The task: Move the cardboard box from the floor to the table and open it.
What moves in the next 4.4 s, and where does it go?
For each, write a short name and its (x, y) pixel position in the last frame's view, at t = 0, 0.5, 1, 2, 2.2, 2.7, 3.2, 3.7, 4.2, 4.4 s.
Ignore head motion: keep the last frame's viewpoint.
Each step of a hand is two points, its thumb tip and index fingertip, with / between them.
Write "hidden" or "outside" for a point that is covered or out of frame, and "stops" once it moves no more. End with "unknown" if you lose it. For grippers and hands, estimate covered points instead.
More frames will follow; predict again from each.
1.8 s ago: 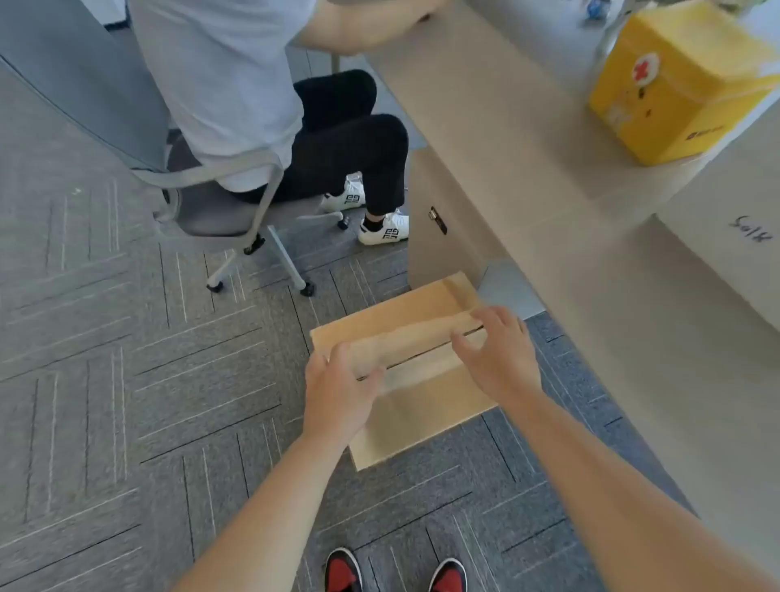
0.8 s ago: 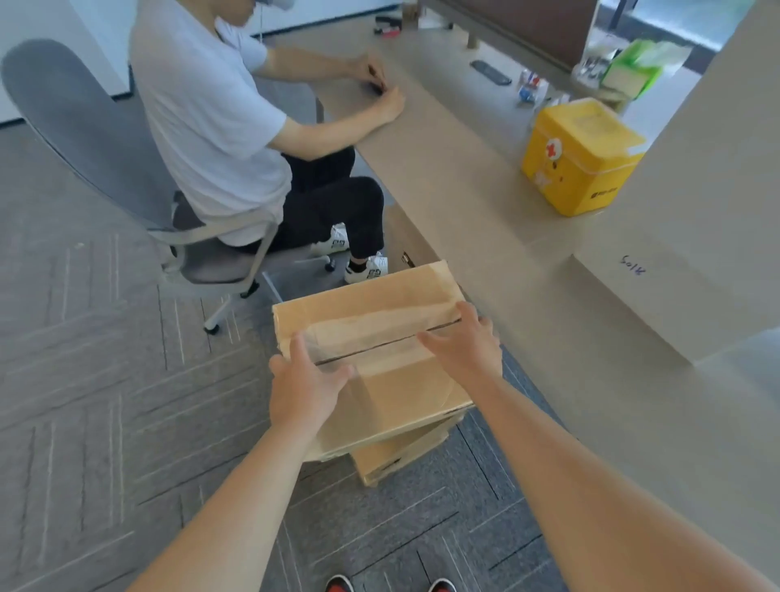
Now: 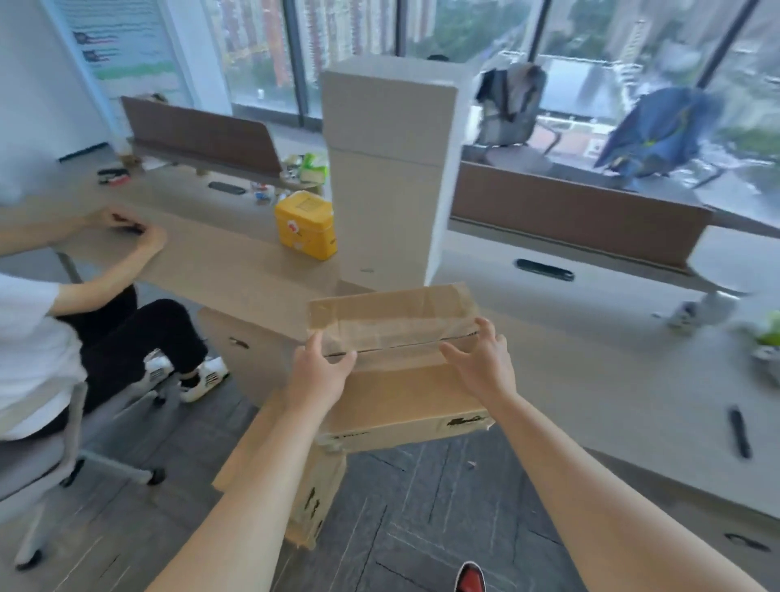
brown cardboard box: (399, 366) (558, 336) (563, 305) (562, 305) (570, 304) (594, 305) (577, 325) (570, 326) (565, 324) (568, 316)
left hand: (353, 346)/(319, 326) (518, 309)/(487, 289) (527, 281)/(515, 274) (518, 287)/(504, 288) (528, 284)/(514, 284) (530, 279)/(522, 291) (529, 321)/(527, 321) (526, 292)/(513, 288) (520, 271)/(510, 272) (526, 249)/(521, 250)
right hand: (442, 339)/(477, 316) (609, 321)/(640, 313) (608, 300)/(640, 296) (617, 315)/(627, 324) (628, 312)/(636, 315) (676, 293)/(657, 326) (620, 333)/(623, 352) (630, 317)/(632, 325) (629, 295)/(641, 303) (639, 274)/(647, 282)

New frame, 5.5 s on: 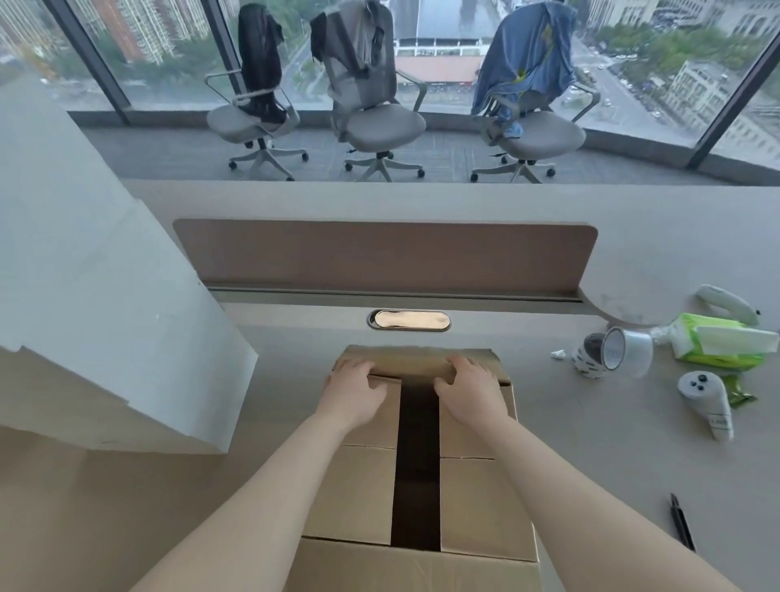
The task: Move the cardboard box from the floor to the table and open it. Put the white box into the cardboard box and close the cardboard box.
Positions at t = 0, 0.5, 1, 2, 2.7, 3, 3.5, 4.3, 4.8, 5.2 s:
brown cardboard box: (418, 470) (430, 460) (426, 464) (423, 454) (434, 458) (428, 455) (421, 396) stops
white box: (55, 220) (55, 220) (55, 220) (55, 220) (55, 220) (55, 220) (55, 220) outside (5, 207) outside
left hand: (380, 380)/(372, 361) (395, 454)/(407, 435) (390, 466)/(403, 462) (345, 458)/(320, 438) (364, 447)/(348, 436) (364, 455)/(349, 431) (170, 387)/(177, 359) outside outside outside
right hand: (441, 376)/(448, 356) (450, 459)/(447, 437) (440, 489)/(435, 478) (508, 495)/(522, 464) (496, 474)/(515, 456) (481, 476)/(497, 447) (254, 389)/(287, 326) outside outside outside

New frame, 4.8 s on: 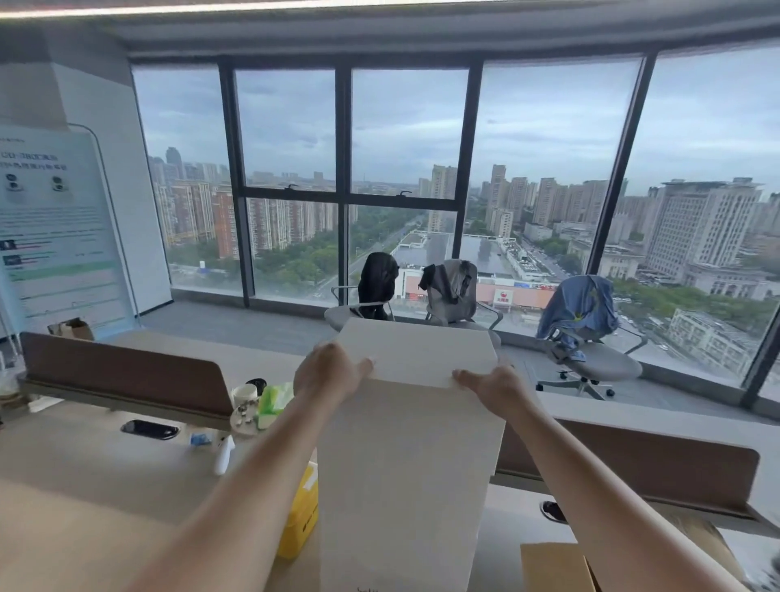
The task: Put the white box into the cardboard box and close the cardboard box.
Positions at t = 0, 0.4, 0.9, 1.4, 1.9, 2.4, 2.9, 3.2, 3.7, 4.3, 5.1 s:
white box: (412, 385) (411, 384) (493, 390) (673, 469) (709, 578) outside outside outside outside outside outside
left hand: (371, 355)/(338, 355) (366, 356)/(336, 366) (452, 351)/(417, 357) (670, 434)/(622, 440) (736, 569)/(708, 567) outside/(653, 585) outside outside outside outside outside
right hand: (449, 370)/(474, 380) (450, 369)/(473, 389) (560, 376)/(580, 395) outside outside outside outside outside outside outside outside

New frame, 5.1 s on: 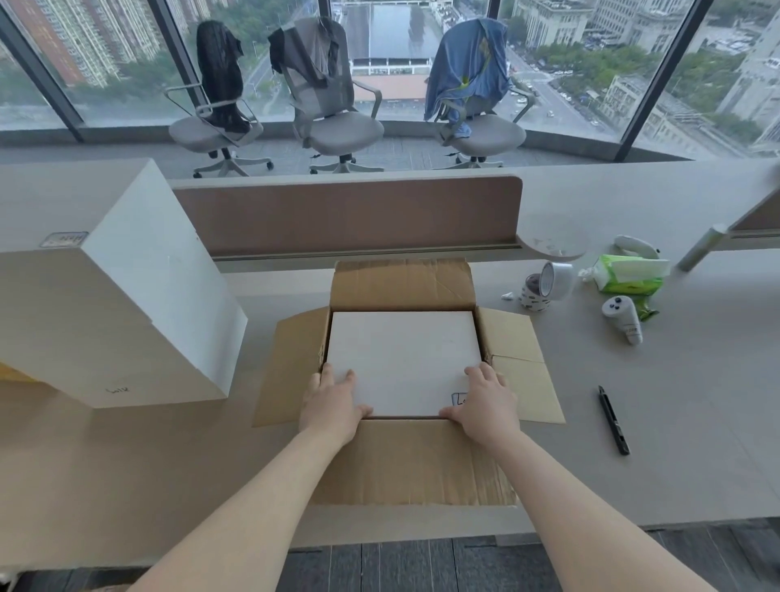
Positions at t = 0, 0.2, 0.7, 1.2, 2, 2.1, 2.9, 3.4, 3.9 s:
brown cardboard box: (406, 391) (406, 391) (406, 391) (411, 396) (400, 390) (400, 389) (390, 393) (392, 374) (409, 358)
left hand: (369, 399)/(350, 364) (369, 400)/(349, 366) (366, 397)/(348, 377) (339, 409)/(313, 400) (341, 420)/(335, 426) (350, 420)/(345, 426) (327, 440)/(320, 423) (334, 365)/(327, 353) (366, 359)/(358, 346)
right hand: (440, 405)/(466, 370) (441, 405)/(466, 374) (453, 396)/(471, 372) (483, 405)/(501, 412) (478, 430)/(491, 406) (466, 434)/(472, 407) (475, 459)/(490, 440) (463, 375)/(495, 354) (456, 362)/(471, 347)

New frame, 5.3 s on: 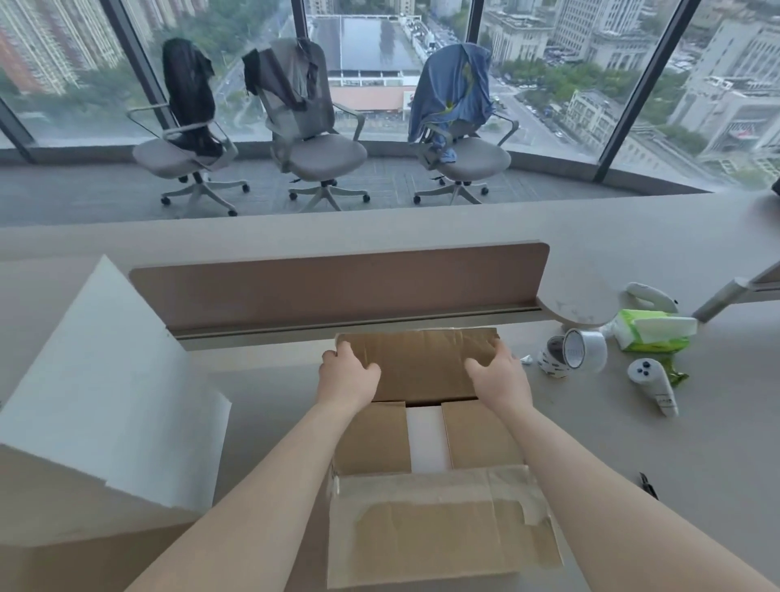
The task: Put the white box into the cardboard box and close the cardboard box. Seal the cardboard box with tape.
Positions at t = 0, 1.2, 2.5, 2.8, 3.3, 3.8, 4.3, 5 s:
brown cardboard box: (430, 458) (429, 482) (427, 457) stops
roll of clear tape: (585, 350) (585, 350) (585, 350) (581, 349) (580, 351) (587, 346) (558, 358) (403, 483)
left hand: (369, 361)/(346, 342) (380, 483)/(370, 500) (588, 347)/(575, 344) (583, 328)/(575, 329) (579, 328)/(583, 338) (590, 322)/(587, 326) (562, 323)/(544, 312) (380, 449)/(362, 460)
right hand: (473, 358)/(497, 339) (485, 492)/(489, 471) (616, 355)/(620, 351) (605, 330)/(605, 338) (599, 331)/(590, 331) (603, 326)/(601, 329) (572, 323)/(564, 328) (387, 439)/(380, 449)

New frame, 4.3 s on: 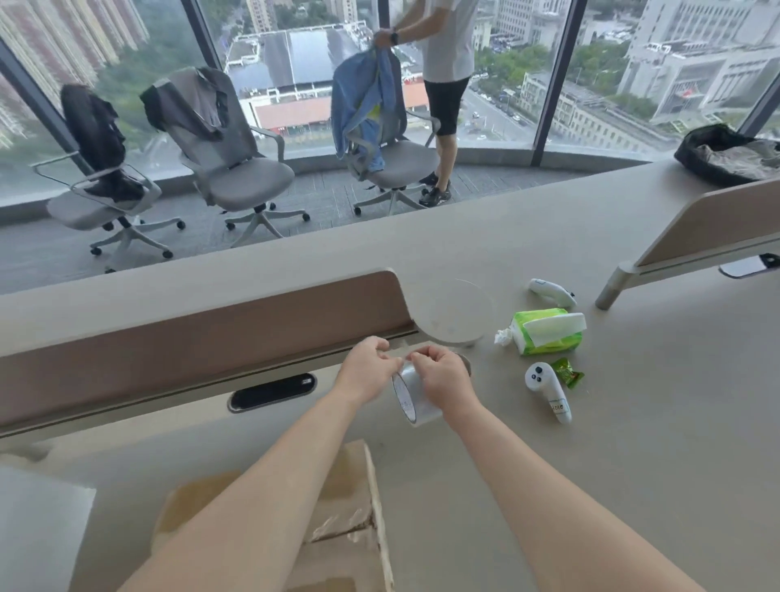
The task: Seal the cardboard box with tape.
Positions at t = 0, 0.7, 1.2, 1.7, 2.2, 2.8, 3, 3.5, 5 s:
roll of clear tape: (413, 393) outside outside (188, 561) (195, 561) (187, 561) (190, 558) (176, 572) (246, 548)
left hand: (401, 359)/(389, 347) (144, 565)/(119, 584) outside (100, 573)/outside (123, 577)/outside (146, 577)/outside (157, 577)/(159, 588) outside/(144, 591) outside/(148, 557)
right hand: (414, 356)/(408, 362) (154, 551)/(152, 562) (107, 586)/outside (126, 562)/(157, 568) (142, 561)/(153, 578) (143, 563)/(142, 590) (126, 567)/(147, 573) (122, 569)/(150, 548) (196, 557)/(231, 548)

